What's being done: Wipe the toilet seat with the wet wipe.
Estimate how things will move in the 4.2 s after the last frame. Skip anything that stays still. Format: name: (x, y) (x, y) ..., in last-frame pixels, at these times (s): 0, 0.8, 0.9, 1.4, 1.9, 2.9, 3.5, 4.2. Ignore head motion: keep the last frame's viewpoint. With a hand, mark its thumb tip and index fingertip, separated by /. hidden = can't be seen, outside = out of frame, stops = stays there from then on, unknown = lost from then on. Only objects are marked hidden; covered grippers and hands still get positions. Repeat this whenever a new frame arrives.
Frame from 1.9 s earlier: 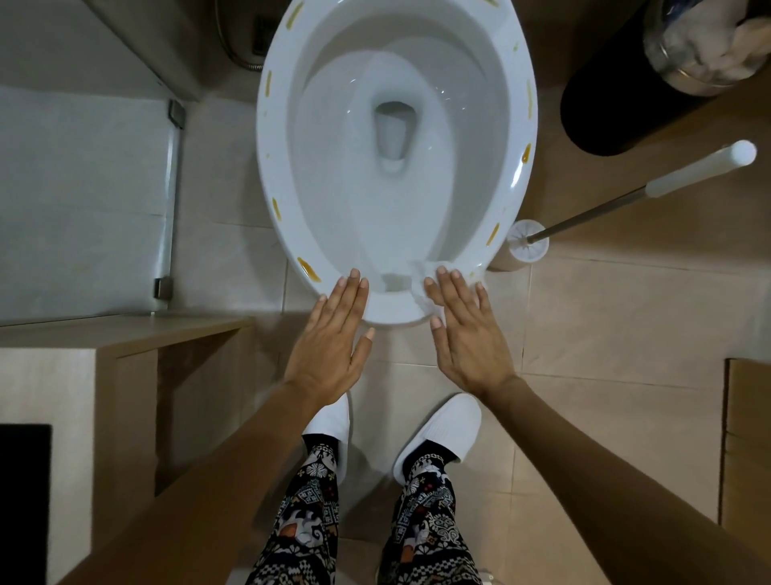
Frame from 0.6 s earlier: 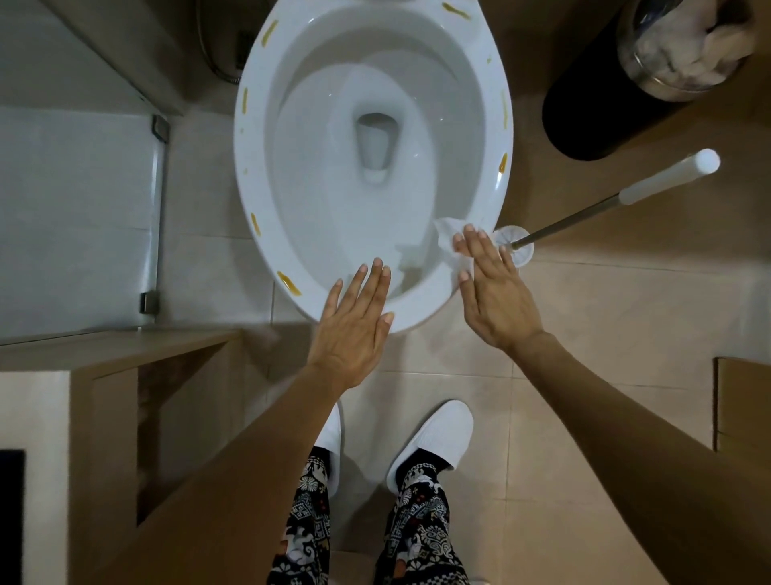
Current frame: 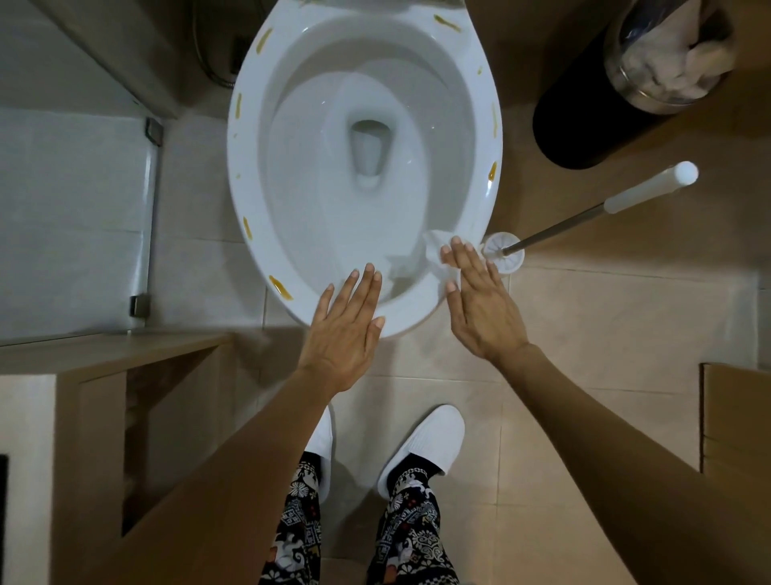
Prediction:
white wet wipe: (448, 253) (417, 292) (414, 294) (466, 214) (481, 194) (484, 155) (483, 110) (481, 118)
left hand: (377, 315)/(373, 272) (376, 316)/(372, 274) (376, 315)/(371, 275) (376, 313)/(374, 275) (449, 274)/(454, 234) (462, 259)/(466, 223) stops
right hand: (452, 281)/(450, 244) (415, 322)/(413, 282) (415, 326)/(412, 286) (472, 242)/(468, 205) (488, 219)/(483, 182) (490, 178)/(487, 144) (481, 128)/(485, 93) (481, 141)/(485, 103)

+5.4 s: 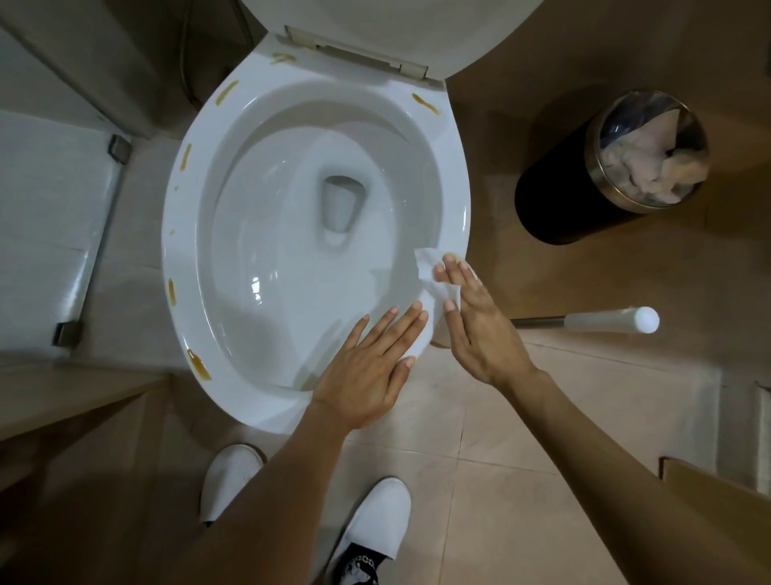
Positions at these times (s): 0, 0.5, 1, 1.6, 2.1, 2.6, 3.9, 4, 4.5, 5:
white wet wipe: (438, 276) (441, 157) (431, 149) (427, 147) (424, 136) (427, 129) (404, 125) (387, 111) (397, 117) (396, 131)
right hand: (447, 301)/(441, 262) (439, 179)/(448, 142) (432, 160)/(441, 122) (450, 176)/(420, 123) (435, 158)/(437, 109) (443, 162)/(433, 113) (413, 165)/(398, 120) (401, 150)/(381, 105) (415, 146)/(385, 115) (419, 161)/(389, 127)

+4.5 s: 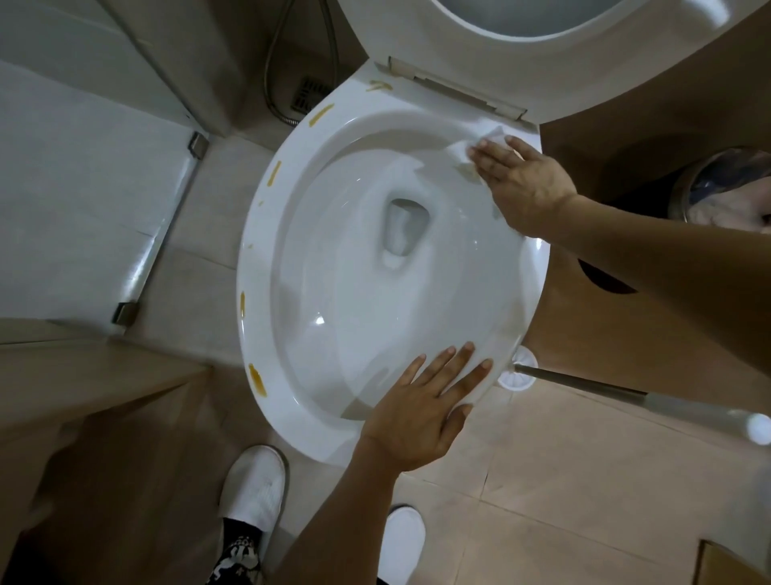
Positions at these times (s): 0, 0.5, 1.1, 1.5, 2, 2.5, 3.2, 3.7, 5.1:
white wet wipe: (484, 156) (481, 169) (512, 231) (511, 220) (510, 218) (507, 282) (508, 273) (505, 289) (467, 362)
left hand: (468, 401)/(484, 356) (468, 401)/(484, 357) (467, 401)/(480, 360) (467, 402)/(480, 360) (465, 402)/(481, 358) (465, 402)/(479, 357) (467, 403)/(481, 360) (441, 416)/(450, 370) (346, 437)/(343, 378)
right hand: (499, 186)/(472, 152) (499, 202)/(473, 163) (526, 249)/(507, 225) (520, 231)/(507, 218) (520, 229)/(499, 211) (534, 296)/(506, 260) (509, 288)/(501, 282) (509, 306)/(494, 291) (477, 370)/(466, 355)

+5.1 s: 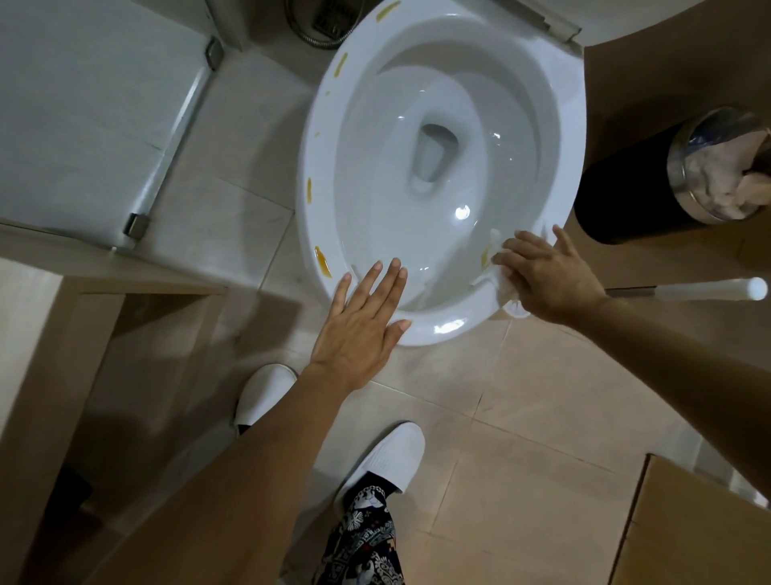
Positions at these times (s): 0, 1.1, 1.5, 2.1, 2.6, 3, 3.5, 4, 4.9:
white wet wipe: (502, 265) (424, 321) (511, 252) (514, 246) (437, 319) (403, 323) (388, 313) (372, 310) (329, 227)
left hand: (404, 316)/(399, 268) (415, 331)/(398, 267) (414, 331)/(397, 269) (415, 329)/(398, 268) (415, 328)/(397, 267) (395, 331)/(388, 275) (442, 339)/(440, 295) (426, 341)/(411, 297) (380, 265)/(339, 221)
right hand: (512, 271)/(501, 261) (443, 322)/(433, 307) (527, 253)/(524, 242) (529, 249)/(524, 237) (459, 327)/(455, 289) (411, 343)/(410, 302) (507, 252)/(525, 223) (505, 211)/(541, 190) (512, 212)/(548, 190)

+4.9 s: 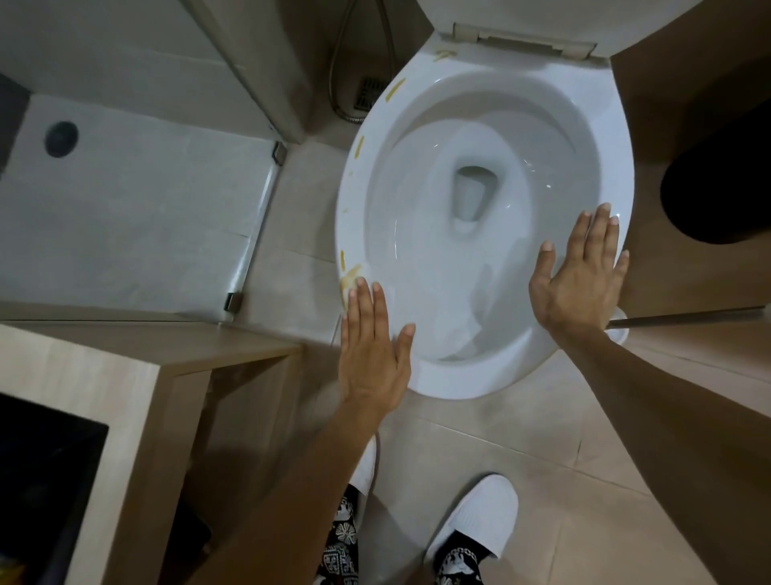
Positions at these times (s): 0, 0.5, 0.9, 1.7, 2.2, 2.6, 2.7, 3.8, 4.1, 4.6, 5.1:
white wet wipe: (359, 293) (359, 299) (358, 267) (356, 222) (356, 202) (363, 167) (368, 152) (381, 112) (404, 80) (384, 119) (395, 89)
left hand: (408, 324)/(371, 285) (410, 319)/(365, 292) (398, 279)/(348, 255) (394, 247)/(353, 219) (388, 237)/(355, 203) (387, 198)/(361, 162) (390, 187)/(366, 148) (401, 151)/(384, 109) (422, 127)/(410, 81) (402, 158)/(381, 117) (418, 110)/(401, 73)

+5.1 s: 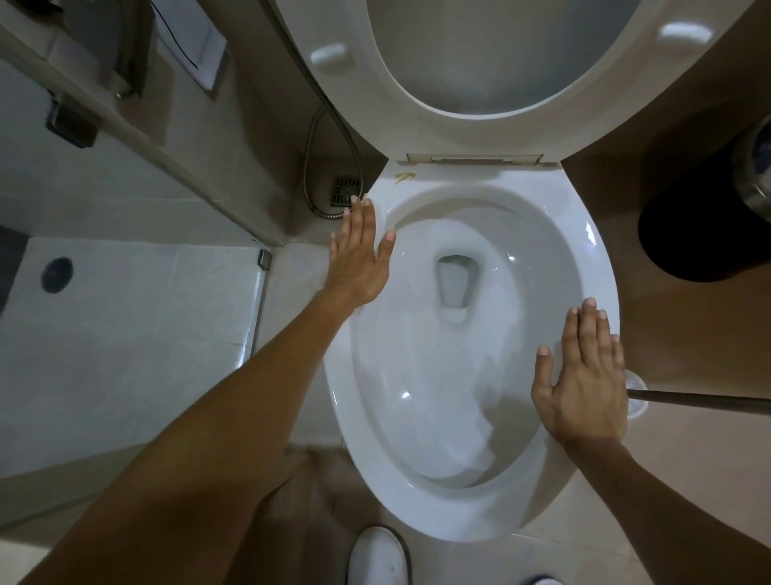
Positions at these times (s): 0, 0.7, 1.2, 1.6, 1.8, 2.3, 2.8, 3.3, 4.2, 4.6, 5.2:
white wet wipe: (363, 216) (387, 184) (379, 198) (392, 186) (379, 197) (389, 192) (383, 201) (388, 189) (427, 187) (413, 188) (404, 202)
left hand: (388, 232)/(366, 199) (406, 214)/(392, 175) (414, 228)/(402, 188) (411, 213)/(403, 177) (400, 228)/(386, 192) (428, 224)/(423, 184) (411, 238)/(404, 195) (416, 246)/(413, 199) (448, 235)/(455, 191) (431, 236)/(439, 193) (398, 257)/(412, 231)

